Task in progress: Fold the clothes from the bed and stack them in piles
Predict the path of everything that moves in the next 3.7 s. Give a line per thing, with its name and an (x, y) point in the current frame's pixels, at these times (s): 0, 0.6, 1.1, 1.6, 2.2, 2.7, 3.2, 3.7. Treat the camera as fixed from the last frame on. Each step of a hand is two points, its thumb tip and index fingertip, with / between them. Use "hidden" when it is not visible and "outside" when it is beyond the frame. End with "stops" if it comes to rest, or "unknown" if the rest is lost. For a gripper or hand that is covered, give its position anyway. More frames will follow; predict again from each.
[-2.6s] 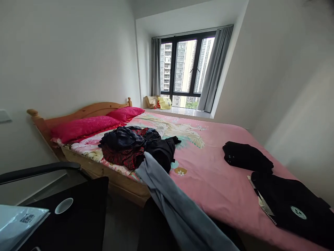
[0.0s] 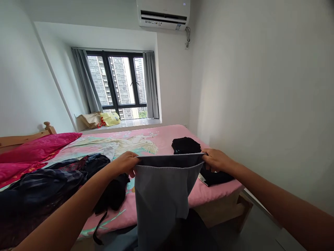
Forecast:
grey-blue pants: (163, 195) (168, 143) (186, 149) (200, 215) (196, 201) (202, 202) (203, 228) outside
left hand: (143, 161)/(141, 168) (139, 90)/(143, 90) (131, 99)/(135, 102) (148, 181)/(157, 179) (135, 162)/(144, 158) (143, 181)/(146, 169) (159, 195)/(158, 191) (177, 211)/(171, 219)

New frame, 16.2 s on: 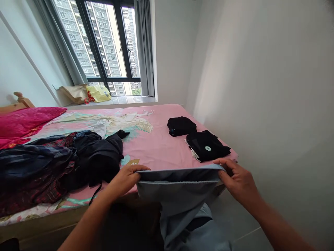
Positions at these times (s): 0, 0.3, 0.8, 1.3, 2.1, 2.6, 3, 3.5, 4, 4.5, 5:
grey-blue pants: (183, 202) (178, 190) (199, 174) (203, 164) (210, 171) (210, 149) (229, 150) (247, 158) (232, 160) (252, 165) (267, 166)
left hand: (139, 174)/(151, 172) (138, 161)/(148, 164) (174, 162)/(171, 158) (194, 149)/(194, 146) (213, 146)/(203, 132) (169, 111)/(175, 113) (198, 106)/(199, 108) (202, 118)/(196, 125) (190, 114)/(190, 119) (207, 123)/(210, 125) (235, 112)/(223, 117)
right hand: (217, 168)/(214, 163) (216, 148)/(208, 146) (209, 111)/(201, 110) (212, 108)/(207, 105) (211, 106)/(211, 95) (265, 105)/(253, 104) (299, 73)/(282, 78) (305, 88)/(290, 88) (310, 115)/(285, 115) (333, 107)/(300, 103) outside

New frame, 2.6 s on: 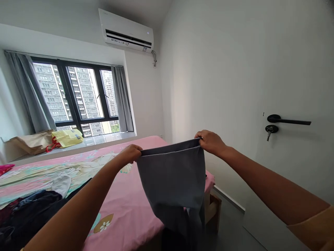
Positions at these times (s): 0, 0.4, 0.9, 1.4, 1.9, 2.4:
grey-blue pants: (175, 185) (183, 184) (197, 187) (187, 193) (199, 194) (203, 193)
left hand: (136, 157)/(143, 157) (153, 153)/(156, 153) (161, 159)/(158, 166) (150, 159)/(153, 161) (159, 167)/(165, 166) (171, 158)/(170, 160)
right hand: (202, 141)/(196, 141) (206, 124)/(202, 125) (212, 131)/(207, 131) (220, 147)/(212, 147) (227, 141)/(216, 139) (237, 144)/(229, 141)

